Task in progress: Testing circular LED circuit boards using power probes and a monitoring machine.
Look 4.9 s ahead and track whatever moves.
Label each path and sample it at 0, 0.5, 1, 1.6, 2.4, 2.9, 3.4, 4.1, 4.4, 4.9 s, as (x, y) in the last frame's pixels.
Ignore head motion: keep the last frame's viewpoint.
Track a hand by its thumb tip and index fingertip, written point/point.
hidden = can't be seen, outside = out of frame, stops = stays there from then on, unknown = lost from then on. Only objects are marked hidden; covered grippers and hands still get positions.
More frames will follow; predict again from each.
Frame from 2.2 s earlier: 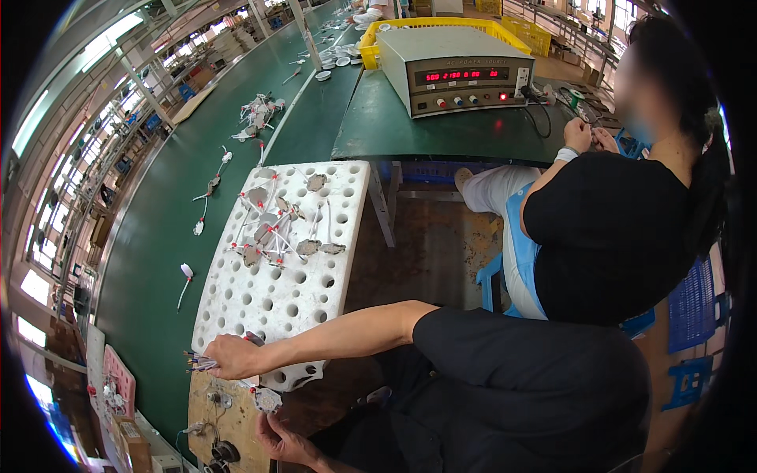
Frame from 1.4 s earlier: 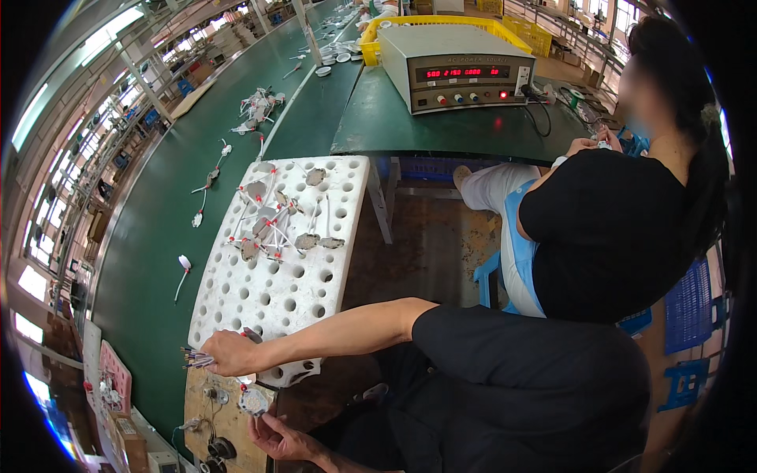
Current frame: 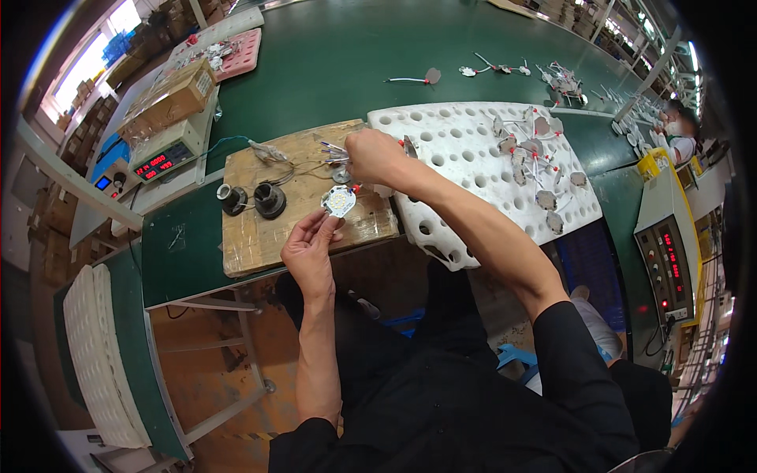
bunch of wired LED boards: (376, 160) (373, 156) (383, 152) (378, 151) (434, 187) (448, 175) (473, 171) (483, 181) (481, 179) (477, 205)
round LED board with white wire: (339, 201) (347, 197) (357, 190) (354, 190) (349, 81) (386, 76) stops
round LED board with white wire: hidden hidden hidden hidden hidden hidden (421, 201) (435, 205) (443, 215) (472, 239)
left hand: (332, 219)/(323, 210) (328, 221)/(325, 216) (332, 216)/(326, 206) (332, 217)/(328, 207) (374, 108)/(366, 93) (430, 209)/(448, 200) (407, 207)/(422, 196) (423, 202)/(424, 197) (434, 215)/(430, 218) (451, 147)/(443, 137)
right hand: (355, 166)/(359, 159) (356, 155)/(365, 159) (358, 154)/(359, 158) (360, 154)/(360, 154) (414, 162)/(419, 176) (431, 142)/(422, 160) (474, 126)/(453, 141) (471, 143)/(460, 153) (468, 147)/(461, 155) (462, 167)/(458, 177)

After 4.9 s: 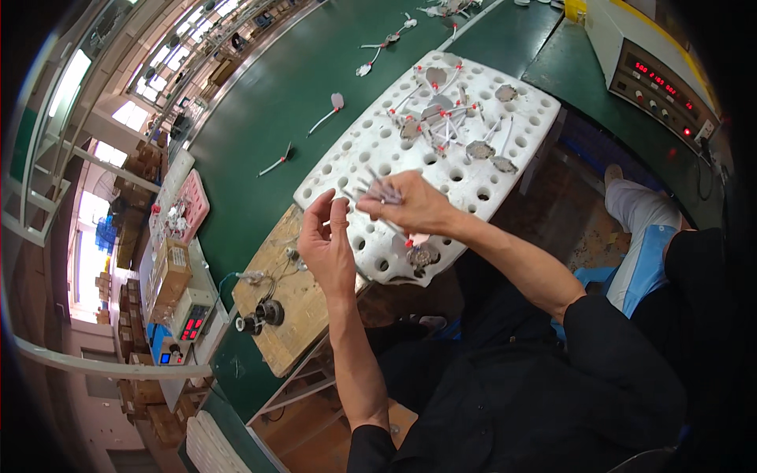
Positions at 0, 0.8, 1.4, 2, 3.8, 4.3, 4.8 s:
bunch of wired LED boards: (405, 222) (407, 232) (392, 229) (393, 188) (322, 227) (340, 207) (334, 210)
round LED board with white wire: (420, 254) (423, 261) (364, 263) (358, 248) (337, 273) (350, 245) (347, 245)
left hand: (339, 202)/(334, 194) (337, 215)/(342, 211) (334, 234)/(338, 227) (369, 265)/(352, 252) (318, 304)/(309, 300) (324, 293)/(317, 291) (323, 291)/(321, 291)
right hand: (364, 206)/(373, 211) (366, 223)/(378, 220) (353, 225)/(361, 219) (354, 180)/(361, 175) (291, 230)/(295, 236) (324, 224)/(328, 225) (309, 234)/(319, 226)

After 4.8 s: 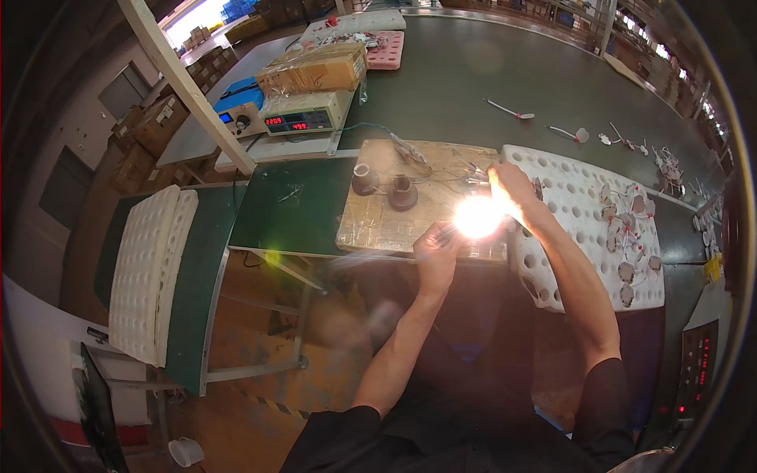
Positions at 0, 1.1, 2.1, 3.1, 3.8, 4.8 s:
bunch of wired LED boards: (516, 189) (573, 229) (588, 239) (553, 228) (534, 250) (540, 215)
round LED board with white wire: (477, 216) (453, 132) (508, 141) stops
round LED board with white wire: hidden hidden (547, 262) (521, 264) (519, 287) (502, 248)
left hand: (463, 230)/(461, 228) (468, 143)/(463, 140) (543, 257)/(547, 255) (507, 255)/(507, 252) (503, 195)/(503, 199) (500, 262)/(486, 240)
right hand: (481, 181)/(489, 184) (571, 190)/(557, 201) (601, 199)/(582, 203) (534, 196)/(533, 205) (511, 221)/(515, 235) (523, 183)/(521, 190)

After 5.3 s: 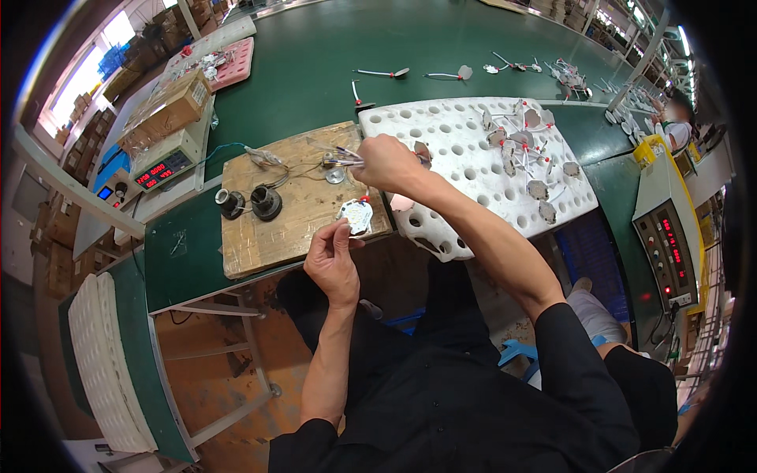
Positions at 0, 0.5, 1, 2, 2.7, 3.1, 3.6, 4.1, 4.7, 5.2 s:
bunch of wired LED boards: (388, 168) (383, 153) (377, 157) (381, 153) (354, 143) (341, 147) (442, 177) (481, 189) (485, 186) (460, 208)
round LED board with white wire: (355, 216) (337, 207) (345, 199) (350, 195) (310, 186) (295, 190) (279, 82) (368, 95) stops
round LED board with white wire: hidden hidden hidden hidden hidden hidden hidden (465, 228) (418, 223) (408, 229)
left hand: (345, 225)/(344, 220) (328, 223)/(328, 224) (332, 220)/(326, 214) (334, 218)/(327, 211) (341, 216)/(338, 204) (310, 206)/(305, 201) (278, 102)/(268, 92) (457, 235)/(467, 209) (423, 226)/(417, 220) (409, 238)/(411, 227)
right hand: (360, 171)/(370, 165) (348, 150)/(342, 155) (355, 155)/(358, 158) (354, 157)/(359, 158) (345, 146)/(346, 149) (328, 160)/(328, 152) (431, 136)/(415, 146) (481, 151)/(460, 160) (490, 145)/(467, 152) (444, 165)/(428, 181)

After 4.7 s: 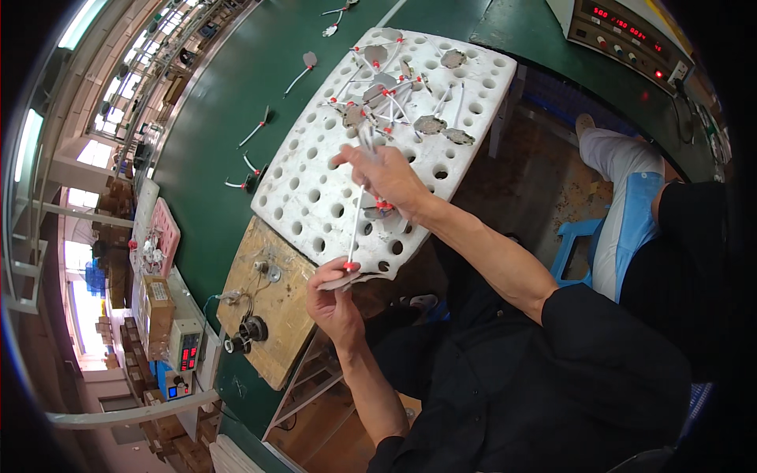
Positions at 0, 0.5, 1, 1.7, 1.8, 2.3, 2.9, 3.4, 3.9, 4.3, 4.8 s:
bunch of wired LED boards: (378, 183) (364, 236) (377, 217) (360, 250) (360, 251) (349, 250) (330, 208) (314, 231) (286, 232) (286, 219) (291, 215)
round LED board with white wire: (339, 280) (341, 286) (362, 272) hidden hidden hidden (362, 250) (359, 252) (327, 252) (323, 243) (326, 234)
left hand: (347, 277)/(340, 276) (345, 294)/(342, 282) (356, 272)/(374, 275) (286, 267)/(296, 263) (283, 271)/(292, 267) (309, 284)/(313, 264) (348, 294)/(320, 291) (328, 303)/(323, 300) (308, 305)/(297, 301) (305, 301)/(300, 296) (305, 298)/(298, 294)
right hand: (344, 151)/(339, 169) (314, 222)/(321, 238) (324, 220)/(331, 218) (336, 268)/(334, 267) (330, 272)/(334, 268) (313, 258)/(320, 248) (285, 213)/(293, 212) (288, 258)/(301, 246) (282, 253)/(283, 244) (268, 235)/(265, 238) (280, 237)/(283, 233)

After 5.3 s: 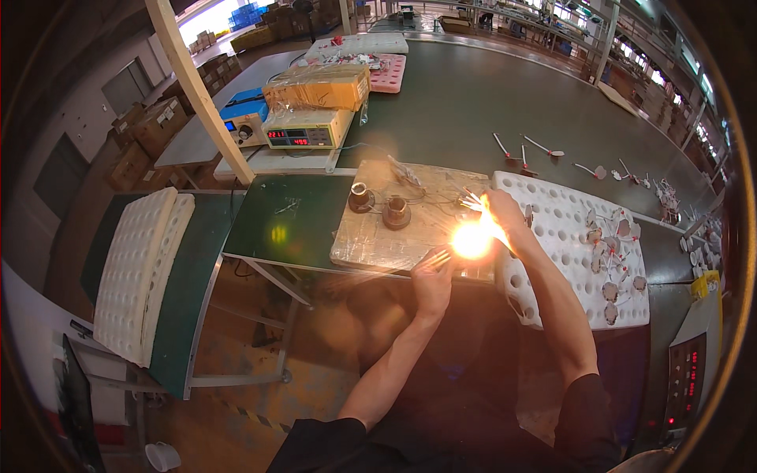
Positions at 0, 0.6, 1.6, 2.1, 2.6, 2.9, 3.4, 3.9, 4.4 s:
bunch of wired LED boards: (504, 213) (514, 225) (563, 274) (560, 269) (553, 270) (535, 265) (530, 278) (522, 274) (530, 248)
round LED board with white wire: (471, 240) (427, 235) (458, 148) stops
round LED board with white wire: hidden hidden hidden hidden hidden (512, 297) (520, 301) (511, 306) (493, 280)
left hand: (455, 255)/(453, 249) (440, 251)/(437, 243) (546, 279)/(557, 267) (547, 272)/(556, 263) (531, 262)/(527, 260) (517, 279)/(516, 276) (492, 232)/(490, 227) (484, 233)/(482, 234) (487, 270)/(481, 252)
right hand: (483, 216)/(486, 209) (490, 204)/(498, 216) (577, 241)/(555, 239) (572, 241)/(549, 236) (564, 237)/(544, 241) (523, 240)/(519, 236) (506, 251)/(505, 258) (498, 248)/(496, 257) (510, 217)/(505, 225)

